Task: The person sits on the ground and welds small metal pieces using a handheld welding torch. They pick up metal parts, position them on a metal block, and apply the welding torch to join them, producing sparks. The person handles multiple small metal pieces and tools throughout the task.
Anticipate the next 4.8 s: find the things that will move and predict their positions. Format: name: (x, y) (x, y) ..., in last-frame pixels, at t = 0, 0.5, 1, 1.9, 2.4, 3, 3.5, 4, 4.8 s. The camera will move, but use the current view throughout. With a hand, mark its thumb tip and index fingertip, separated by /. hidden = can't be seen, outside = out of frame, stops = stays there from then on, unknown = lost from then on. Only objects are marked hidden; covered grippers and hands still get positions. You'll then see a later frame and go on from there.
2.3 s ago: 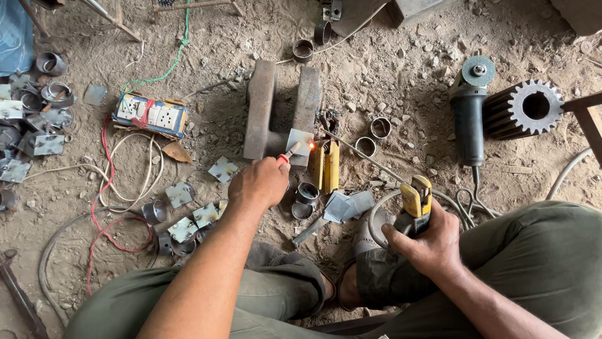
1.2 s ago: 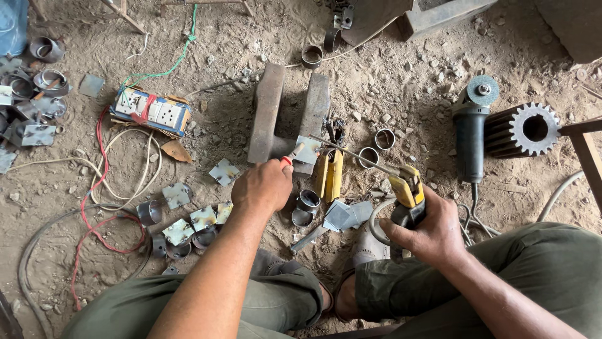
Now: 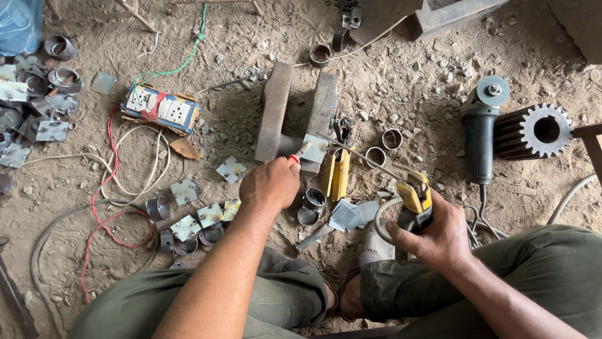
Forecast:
right hand: (390, 225)/(405, 203) (387, 227)/(400, 191) (390, 230)/(403, 190) (391, 226)/(403, 196) (391, 224)/(408, 194) (389, 225)/(400, 191) (395, 222)/(413, 193) (388, 225)/(401, 191) (390, 221)/(405, 197)

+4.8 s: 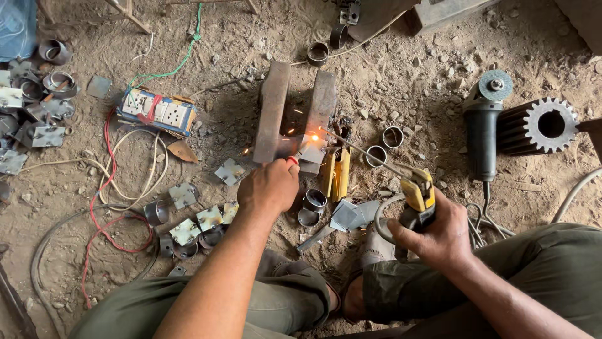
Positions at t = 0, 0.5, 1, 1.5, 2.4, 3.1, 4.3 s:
yellow and black welding electrode holder: (419, 201) (416, 201) (414, 202) (408, 208) (406, 209) (409, 208) (424, 216)
left hand: (295, 166)/(286, 174) (297, 166)/(286, 174) (296, 176)/(286, 187) (296, 175)/(289, 183) (293, 179)/(286, 180) (296, 173)/(290, 183) (297, 173)/(289, 183)
right hand: (390, 222)/(405, 198) (389, 224)/(404, 189) (387, 224)/(405, 180) (386, 233)/(394, 193) (389, 237)/(396, 191) (384, 231)/(396, 192) (399, 239)/(414, 199)

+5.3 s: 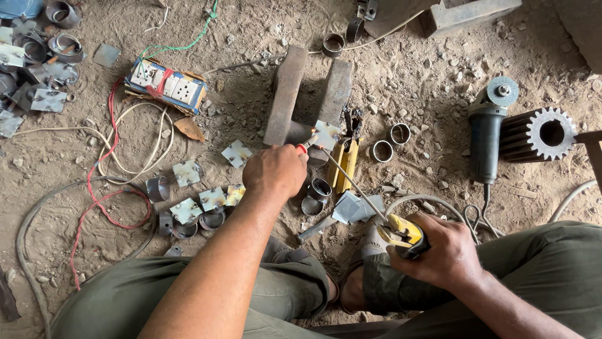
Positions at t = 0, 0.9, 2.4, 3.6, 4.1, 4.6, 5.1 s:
yellow and black welding electrode holder: (405, 236) (404, 235) (419, 224) (396, 145) (409, 145) stops
red-handled pliers: (303, 148) (302, 148) (301, 147) (303, 161) (335, 139) (356, 144) (333, 168)
left hand: (303, 155)/(289, 170) (302, 154)/(291, 165) (301, 155)/(290, 163) (305, 161)/(284, 166) (337, 131)/(338, 136) (231, 83)/(221, 73) (210, 75)/(195, 67)
right hand: (390, 247)/(408, 225) (392, 250)/(406, 226) (400, 240)/(412, 206) (412, 147)/(400, 134) (361, 144)/(329, 144) (360, 160)/(349, 141) (347, 194)/(335, 175)

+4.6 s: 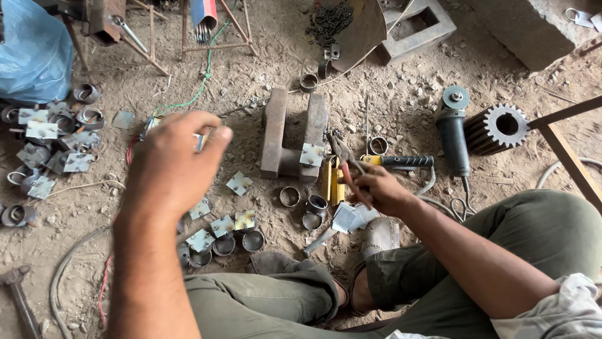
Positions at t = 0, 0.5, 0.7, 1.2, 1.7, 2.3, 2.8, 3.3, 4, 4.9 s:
red-handled pliers: (348, 168) (331, 192) (330, 201) (324, 212) (332, 194) (328, 188) (328, 186) (327, 191) (325, 186) (351, 184)
square metal plate with ring: (312, 155) (312, 155) (312, 155) (312, 155) (312, 155) (312, 153) (308, 153) (306, 154) (310, 151) (318, 129)
left hand: (228, 133)/(220, 127) (211, 130)/(199, 127) (211, 132)/(203, 131) (206, 134)/(198, 127) (208, 135)/(198, 129) (212, 138)/(201, 131) (212, 138)/(201, 130) (212, 137)/(200, 128) (215, 137)/(202, 131) (175, 133)/(161, 132)
right hand: (354, 181)/(342, 165) (348, 214)/(334, 198) (346, 224)/(328, 216) (339, 230)/(324, 224) (335, 209)/(330, 212) (338, 207)/(333, 212) (335, 198)/(336, 202) (335, 202)/(334, 206) (331, 197)/(334, 199) (363, 203)/(363, 188)

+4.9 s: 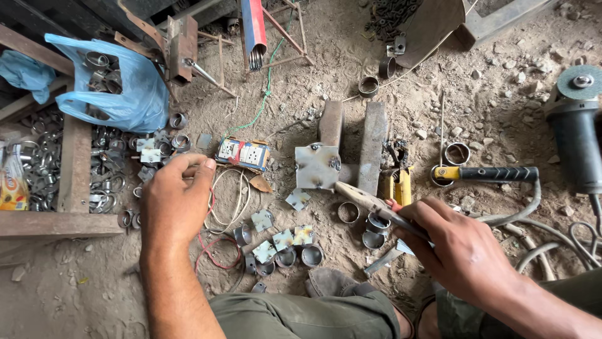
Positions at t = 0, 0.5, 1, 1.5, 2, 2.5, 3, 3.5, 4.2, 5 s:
red-handled pliers: (384, 210) (385, 221) (381, 225) (366, 222) (342, 234) (324, 250) (398, 271) (397, 267) stops
square metal plate with ring: (317, 167) (309, 174) (307, 179) (325, 197) (312, 218) (269, 229) stops
metal ring with plate base: (378, 222) (378, 222) (378, 222) (378, 222) (378, 222) (378, 222) (378, 222) (378, 222) (362, 218) (338, 224)
left hand: (210, 162)/(202, 160) (212, 159)/(203, 158) (212, 160)/(204, 159) (212, 154)/(208, 156) (215, 161)/(210, 168) (216, 161)/(208, 161) (222, 161)/(217, 159) (221, 161)/(216, 158) (226, 162)/(219, 160) (226, 162)/(219, 162)
right hand: (396, 233)/(400, 214) (401, 247)/(405, 229) (395, 250)/(400, 236) (374, 232)/(380, 229) (354, 243)/(359, 240) (333, 254)/(337, 248) (420, 275)/(415, 263) (412, 269)/(412, 258) (374, 229)/(373, 210) (349, 227)/(348, 222)

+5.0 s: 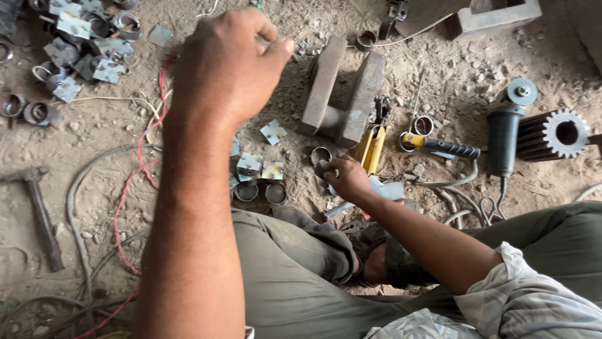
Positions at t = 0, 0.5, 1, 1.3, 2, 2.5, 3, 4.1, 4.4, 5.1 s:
metal ring with plate base: (325, 169) (276, 152) stops
short steel ring: (321, 156) (321, 156) (321, 156) (321, 156) (321, 156) (321, 156) (327, 158) (424, 117) (434, 121) (468, 124)
flat square metal plate: (376, 188) (376, 188) (376, 188) (376, 188) (378, 186) (342, 184) hidden hidden hidden (525, 99)
left hand: (287, 45)/(269, 46) (285, 45)/(266, 47) (293, 46)/(276, 48) (293, 46)/(277, 48) (292, 49)/(277, 47) (299, 55)/(281, 53) (308, 55)/(291, 52) (403, 157)/(399, 95) (417, 157)/(397, 121) (433, 159)/(411, 106)
right hand: (327, 177)/(325, 173) (325, 174)/(323, 173) (385, 171)/(390, 181) (378, 180)/(380, 180) (374, 192)/(383, 173) (329, 192)/(329, 184) (325, 179)/(322, 174) (463, 142)/(419, 128) (439, 151)/(429, 126) (429, 168)/(439, 111)

